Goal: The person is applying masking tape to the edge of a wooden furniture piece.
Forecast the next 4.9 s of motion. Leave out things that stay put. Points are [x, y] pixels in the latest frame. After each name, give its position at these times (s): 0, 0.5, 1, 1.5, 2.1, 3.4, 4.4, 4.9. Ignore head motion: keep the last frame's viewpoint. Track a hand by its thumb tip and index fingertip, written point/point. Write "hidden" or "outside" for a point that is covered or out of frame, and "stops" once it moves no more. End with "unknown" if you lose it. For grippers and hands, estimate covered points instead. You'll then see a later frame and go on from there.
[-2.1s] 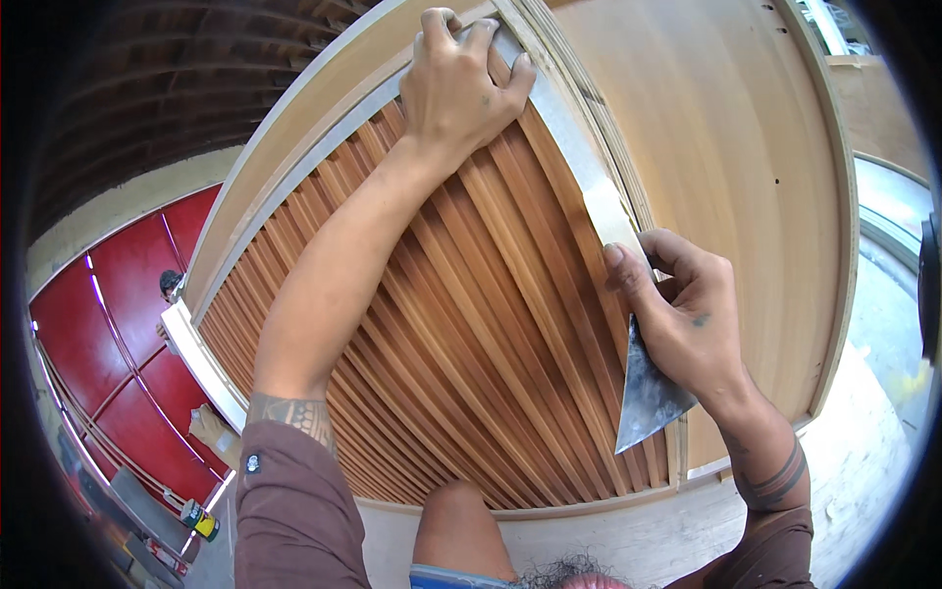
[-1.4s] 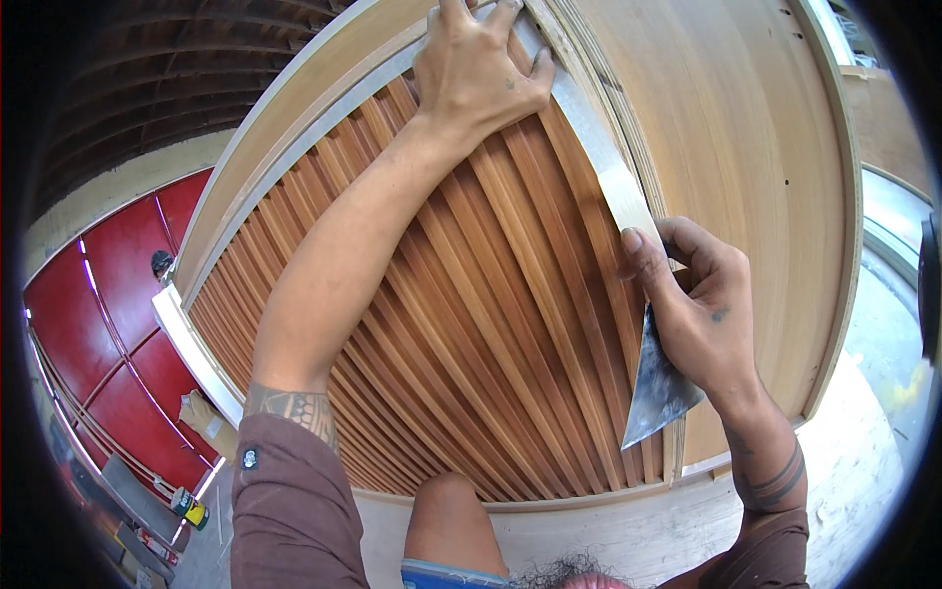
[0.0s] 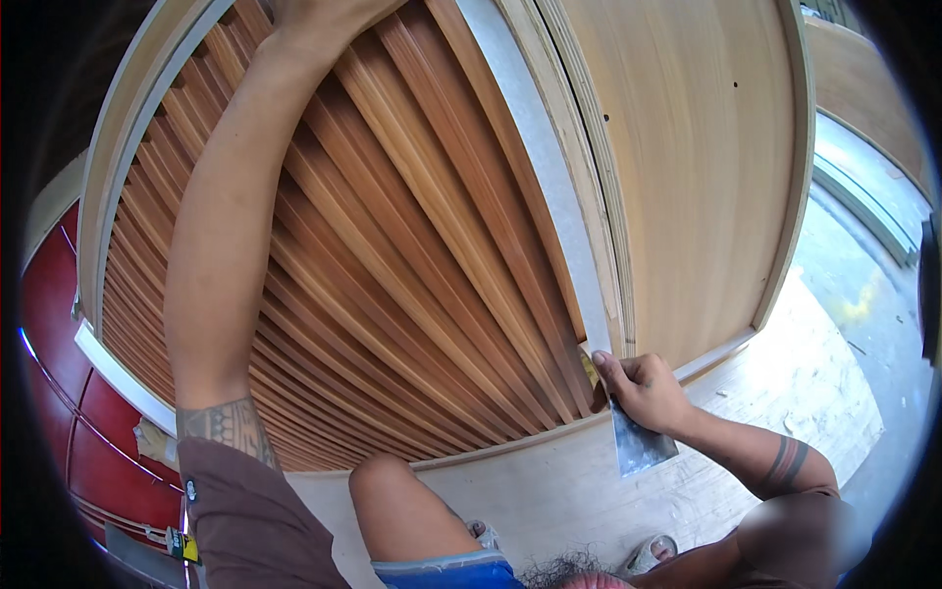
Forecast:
metal putty knife: [633, 427] [635, 398] [641, 399] [645, 392] [648, 421] [653, 416] [651, 417] [650, 405]
strip of silvery-white tape: [549, 169] [540, 153] [545, 162] [551, 171] [554, 188] [564, 196] [564, 201] [561, 190]
right hand: [597, 352]/[606, 395] [593, 327]/[611, 378] [594, 325]/[615, 376] [598, 318]/[607, 358] [598, 341]/[617, 396] [606, 335]/[628, 392] [607, 335]/[628, 390] [602, 328]/[627, 378]

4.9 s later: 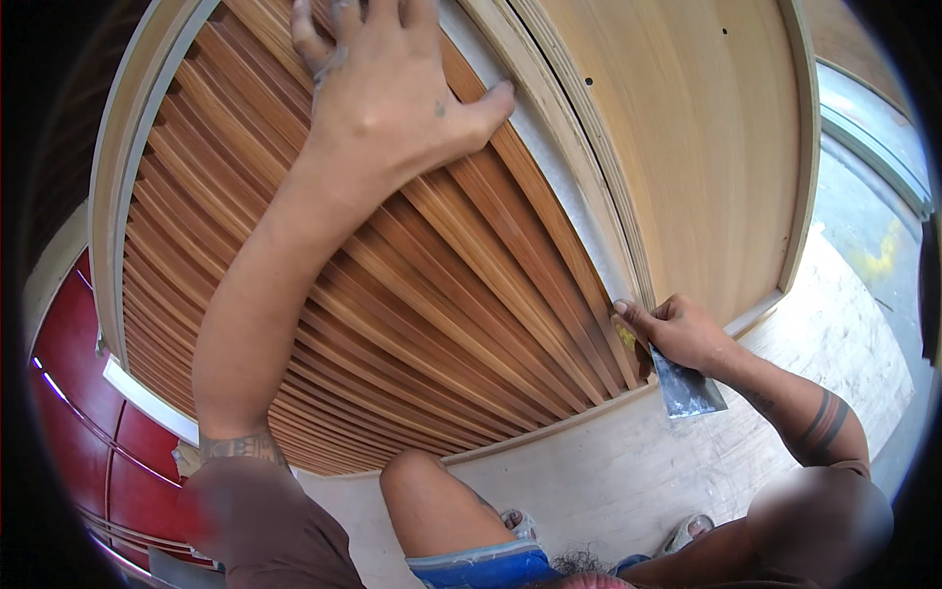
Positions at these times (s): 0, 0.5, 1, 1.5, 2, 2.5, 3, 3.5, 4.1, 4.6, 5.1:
metal putty knife: [676, 380] [675, 375] [674, 373] [693, 424] [678, 380] [683, 383] [683, 381] [683, 367] stops
strip of silvery-white tape: [556, 165] [558, 169] [556, 170] [556, 169] [558, 170] [560, 169] [562, 172] [562, 175] [568, 192] [572, 205] [574, 211]
left hand: [490, 84]/outside [520, 136]/[477, 56] [528, 191]/[507, 107] [479, 103]/[428, 26] [516, 168]/[492, 77] [516, 188]/[506, 90] [514, 183]/[511, 88] [528, 214]/[526, 122] [529, 249]/[559, 176] [538, 265]/[562, 203] [538, 274]/[565, 209]
right hand: [619, 303]/[650, 354] [616, 301]/[645, 352] [617, 301]/[647, 350] [626, 345]/[661, 404] [616, 308]/[649, 357] [622, 307]/[656, 359] [625, 306]/[653, 357] [623, 295]/[656, 342] [617, 295]/[653, 341] stops

